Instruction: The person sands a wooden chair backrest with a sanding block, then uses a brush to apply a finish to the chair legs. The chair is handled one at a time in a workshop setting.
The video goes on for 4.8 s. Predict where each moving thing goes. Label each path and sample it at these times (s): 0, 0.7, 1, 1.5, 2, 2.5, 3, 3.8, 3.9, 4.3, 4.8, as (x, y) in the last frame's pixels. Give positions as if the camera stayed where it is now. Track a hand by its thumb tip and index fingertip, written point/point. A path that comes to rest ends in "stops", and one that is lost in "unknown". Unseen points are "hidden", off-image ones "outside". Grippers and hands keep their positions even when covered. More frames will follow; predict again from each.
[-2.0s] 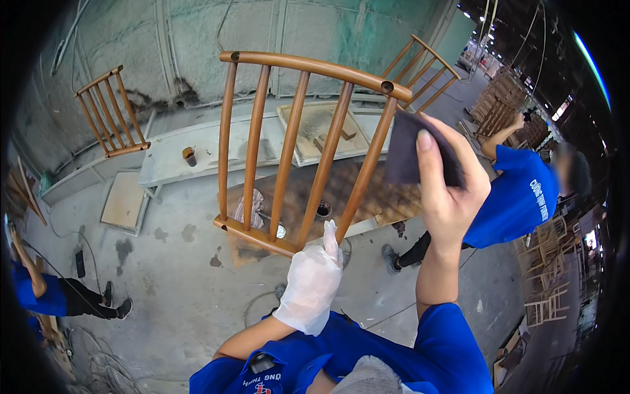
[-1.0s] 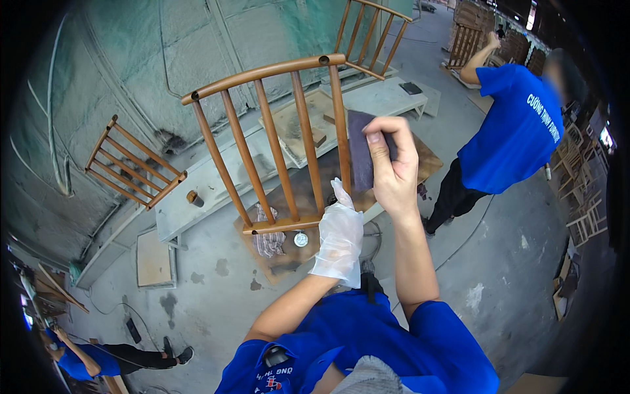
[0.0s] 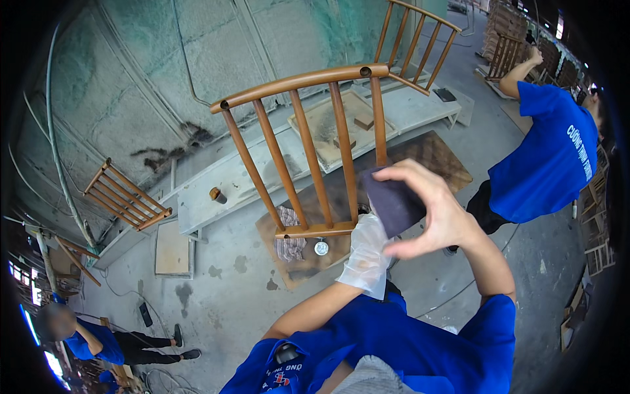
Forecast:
wooden spindle chair backrest: (310, 158) (304, 168) (303, 168) (305, 167) (312, 167) (321, 164) (313, 171) (309, 166) (309, 163) (310, 162) (308, 169)
dark purple sanding pad: (394, 200) (345, 142) (343, 131) (340, 134) (337, 145) (339, 140) (339, 139) (340, 132) (345, 121) (349, 128) (346, 133)
left hand: (399, 226)/(388, 203) (384, 239)/(386, 239) (384, 244)/(386, 244) (379, 235)/(377, 229) (370, 239)/(359, 210) (370, 237)/(360, 207) (367, 247)/(356, 218) (363, 240)/(355, 209) (364, 237)/(354, 207) (368, 233)/(357, 203) (365, 244)/(355, 215)
right hand: (386, 249)/(382, 176) (349, 167)/(348, 107) (343, 158)/(341, 103) (343, 150)/(339, 102) (357, 145)/(332, 107) (361, 139)/(330, 106) (357, 155)/(336, 113) (348, 142)/(339, 100) (348, 141)/(340, 97) (350, 138)/(345, 95) (344, 143)/(343, 102)

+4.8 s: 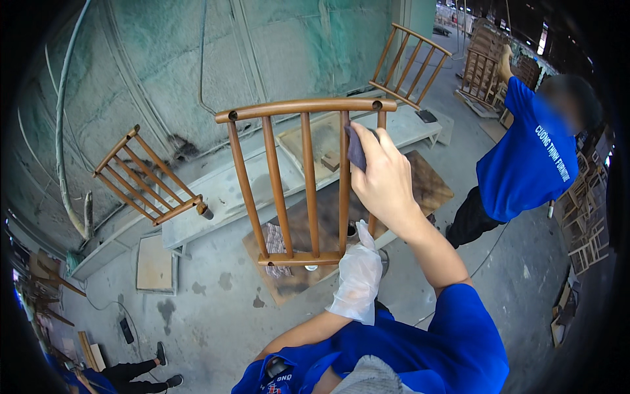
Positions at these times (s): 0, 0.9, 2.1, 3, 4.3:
wooden spindle chair backrest: (310, 181) (308, 183) (311, 181) (319, 178) (333, 182)
dark purple sanding pad: (357, 147) (342, 153) (356, 150) (315, 138) (285, 139)
right hand: (355, 156)/(357, 120) (355, 159)/(343, 124) (366, 159)/(359, 122) (323, 148)/(318, 115) (298, 148)/(283, 116)

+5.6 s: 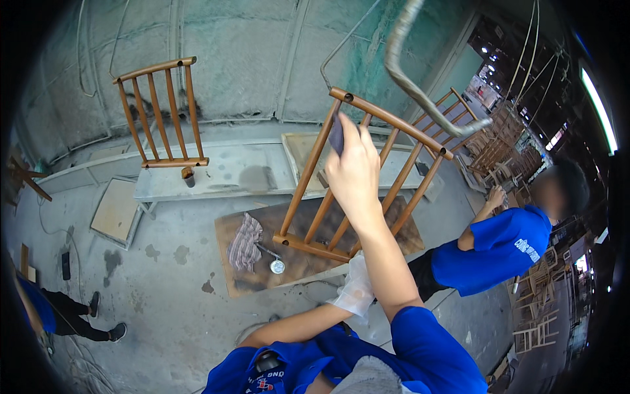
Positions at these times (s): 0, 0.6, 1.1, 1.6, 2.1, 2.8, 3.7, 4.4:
wooden spindle chair backrest: (362, 187) (359, 189) (358, 186) (362, 184) (368, 183) (346, 180) (351, 186) (312, 215)
dark purple sanding pad: (337, 135) (325, 127) (325, 137) (333, 120) (345, 119) (312, 120) (438, 223) (413, 247)
left hand: (388, 262)/(383, 265) (371, 263)/(372, 236) (370, 261)/(372, 232) (390, 260)/(384, 260) (395, 265)/(390, 255) (360, 260)/(361, 237) (352, 278)/(336, 276) (308, 330)/(299, 324)
right hand: (342, 146)/(345, 118) (339, 142)/(336, 105) (340, 144)/(337, 110) (339, 136)/(343, 107) (346, 125)/(351, 104) (324, 145)/(318, 110) (422, 207)/(437, 184) (406, 223)/(412, 206)

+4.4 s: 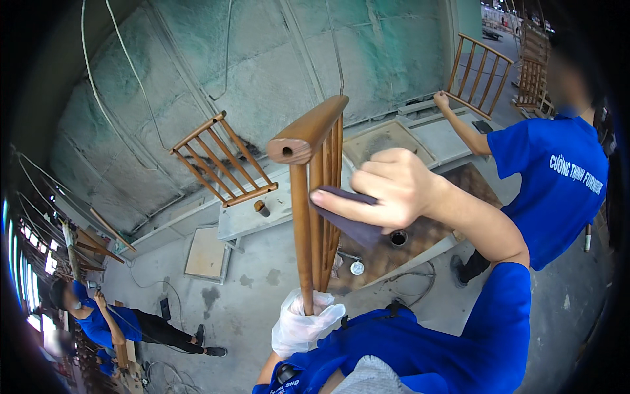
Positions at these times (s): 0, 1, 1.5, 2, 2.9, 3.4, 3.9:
wooden spindle chair backrest: (321, 212) (283, 220) (280, 249) (317, 223) (287, 223) (296, 215) (309, 203)
dark purple sanding pad: (352, 217) hidden hidden hidden (341, 174) (345, 152) (346, 146)
left hand: (335, 312)/(326, 306) (309, 302)/(309, 306) (314, 302)/(310, 296) (339, 329)/(338, 317) (278, 361)/(267, 348) (287, 356)/(274, 338) (292, 344)/(281, 326)

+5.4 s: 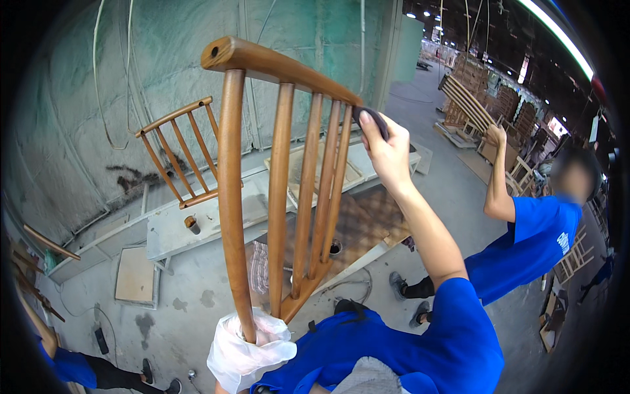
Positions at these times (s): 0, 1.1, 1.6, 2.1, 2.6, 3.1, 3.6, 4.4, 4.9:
wooden spindle chair backrest: (305, 192) (307, 209) (313, 214) (365, 219) (392, 174) (361, 166) (343, 193) (373, 198) (360, 194)
dark purple sanding pad: (372, 121) (338, 284) (343, 272) (376, 281) (440, 306) (463, 255) (360, 129) (347, 88) (336, 94)
left hand: (288, 351)/(275, 335) (295, 329)/(272, 303) (315, 321)/(292, 292) (380, 306)/(357, 255) (381, 237)/(400, 234) (368, 239)/(366, 243) (347, 289)/(356, 292) (370, 277)/(371, 277) (363, 274)/(355, 270)
right hand: (362, 123)/(357, 120) (339, 277)/(324, 260) (336, 269)/(326, 277) (372, 283)/(358, 277) (431, 309)/(418, 293) (455, 267)/(456, 236) (373, 156)/(341, 104) (334, 86)/(338, 109) (324, 92)/(336, 115)

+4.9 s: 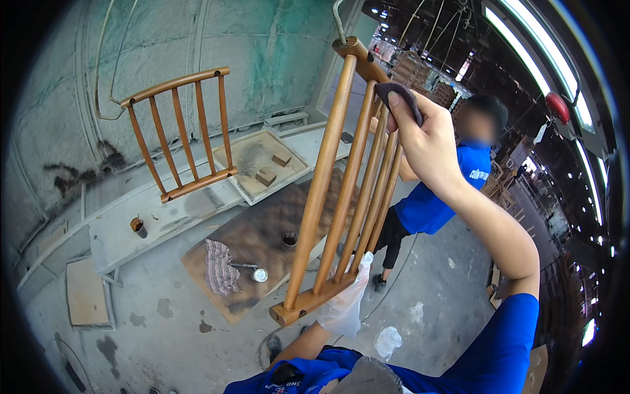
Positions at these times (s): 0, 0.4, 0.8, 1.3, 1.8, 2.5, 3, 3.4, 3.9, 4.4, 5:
wooden spindle chair backrest: (356, 187) (361, 190) (361, 186) (363, 184) (358, 186) (353, 194) (348, 192) (344, 187) (331, 185) (302, 192) (336, 182)
dark purple sanding pad: (400, 100) (410, 101) (419, 94) (452, 82) (425, 110) (407, 136) (418, 131) (408, 132) (418, 137) (410, 228) (410, 270)
left hand: (366, 262)/(358, 259) (352, 262)/(349, 256) (350, 257)/(346, 249) (341, 251)/(348, 241) (359, 256)/(359, 245) (354, 265)/(352, 263) (354, 259)/(350, 261) (358, 256)/(356, 263) (354, 256)/(354, 261) (340, 267)/(337, 262) (362, 260)/(355, 249)
right hand: (392, 97)/(391, 117) (398, 96)/(386, 100) (405, 86)/(393, 98) (437, 76)/(417, 81) (418, 105)/(407, 122) (406, 130)/(399, 118) (416, 122)/(411, 130) (410, 141)/(404, 123) (411, 126)/(406, 132) (413, 216)/(401, 220) (402, 267)/(398, 260)

